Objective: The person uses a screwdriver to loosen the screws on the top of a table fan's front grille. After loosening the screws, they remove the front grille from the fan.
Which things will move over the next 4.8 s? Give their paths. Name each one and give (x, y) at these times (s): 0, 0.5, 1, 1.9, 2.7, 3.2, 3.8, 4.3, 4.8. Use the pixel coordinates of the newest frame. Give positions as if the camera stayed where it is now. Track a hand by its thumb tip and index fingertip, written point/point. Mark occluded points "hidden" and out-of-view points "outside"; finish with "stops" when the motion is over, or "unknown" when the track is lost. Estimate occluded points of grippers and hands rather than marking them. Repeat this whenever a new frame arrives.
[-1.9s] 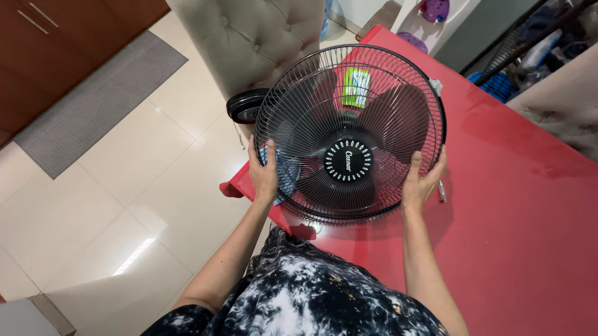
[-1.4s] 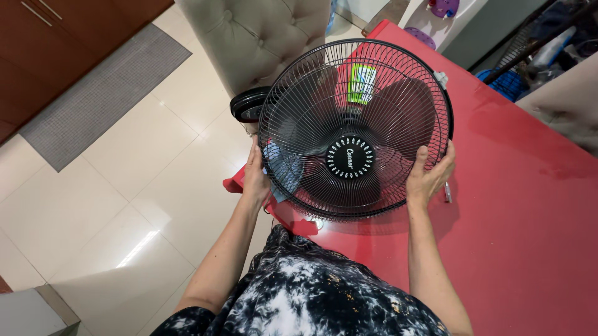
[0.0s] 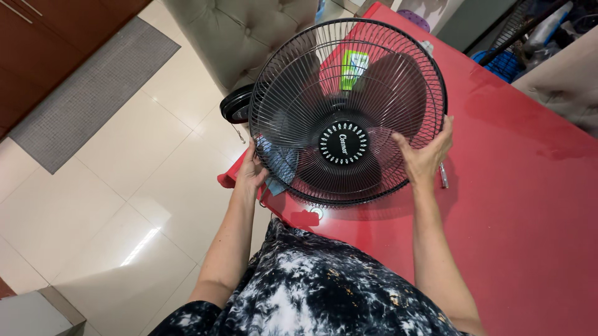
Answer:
front wire fan grille with logo badge: (345, 129) (340, 119) (341, 124) (343, 123) (352, 155) (351, 172) (370, 157) (370, 155) (358, 161)
black fan retaining ring: (348, 111) (343, 101) (342, 108) (345, 107) (355, 137) (352, 151) (374, 133) (381, 131) (369, 141)
black fan body with blades and rear grille: (342, 118) (339, 110) (341, 114) (343, 114) (359, 134) (370, 140) (382, 129) (392, 127) (389, 132)
left hand: (251, 138)/(267, 136) (247, 140)/(265, 131) (248, 142)/(263, 130) (257, 146)/(262, 143) (267, 173)/(274, 182) (256, 174)/(251, 172) (385, 90)/(403, 44) (389, 86)/(393, 46) (326, 90)/(329, 44)
right hand: (393, 136)/(451, 117) (388, 128)/(442, 107) (388, 129)/(443, 108) (444, 105)/(452, 100) (469, 114)/(462, 121) (468, 133)/(462, 137) (470, 137)/(463, 142) (475, 140)/(468, 142) (474, 149)/(469, 151)

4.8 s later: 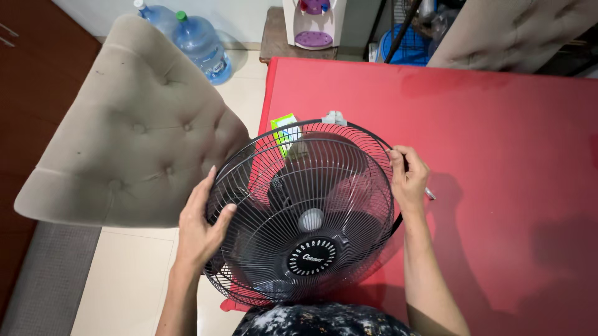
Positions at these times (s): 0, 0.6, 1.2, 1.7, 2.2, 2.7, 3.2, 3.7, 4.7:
front wire fan grille with logo badge: (306, 234) (308, 227) (310, 218) (318, 214) (333, 208) (340, 211) (376, 196) (457, 207) (473, 191)
black fan retaining ring: (304, 210) (295, 200) (312, 203) (323, 194) (334, 199) (327, 201) (356, 217) (335, 183) (330, 149)
black fan body with blades and rear grille: (306, 212) (304, 210) (289, 198) (258, 213) stops
left hand: (236, 204)/(213, 165) (215, 222)/(178, 203) (206, 235)/(198, 219) (250, 252)/(229, 234) (250, 230)/(254, 222) (234, 216)/(240, 207) (265, 210)/(273, 218) (268, 186)/(277, 195) (168, 242)/(195, 255)
right hand: (393, 149)/(392, 150) (394, 166)/(401, 157) (407, 167)/(401, 166) (408, 164)/(400, 163) (420, 168)/(410, 169) (426, 176)/(423, 167) (474, 172)/(445, 166) (547, 204)/(512, 193) (554, 247)/(526, 249)

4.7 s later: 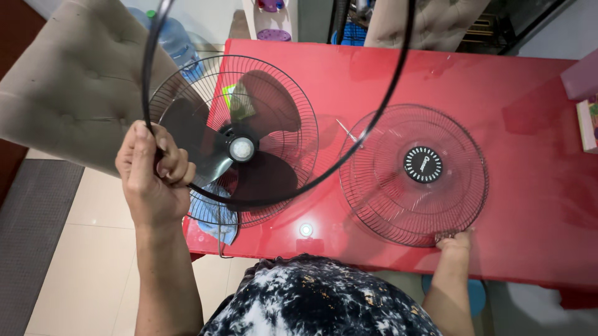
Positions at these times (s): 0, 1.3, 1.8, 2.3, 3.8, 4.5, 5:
front wire fan grille with logo badge: (417, 173) (396, 163) stops
black fan retaining ring: (278, 70) (298, 130) (256, 128) (246, 142) (243, 139) (249, 142) (273, 136)
black fan body with blades and rear grille: (237, 146) (237, 146) (237, 146) (237, 146) (237, 127) (240, 134) (261, 131)
left hand: (137, 127)/(159, 148) (145, 165)/(151, 181) (137, 154)/(121, 133) (148, 151)/(140, 139) (151, 131)/(151, 125) (160, 135)/(162, 129) (188, 112)/(188, 109)
right hand: (478, 218)/(457, 220) (454, 166)/(409, 149) (361, 126)/(359, 124) (335, 134)/(335, 129) (330, 131)/(330, 127) (329, 144)/(333, 133) (348, 153)/(353, 145)

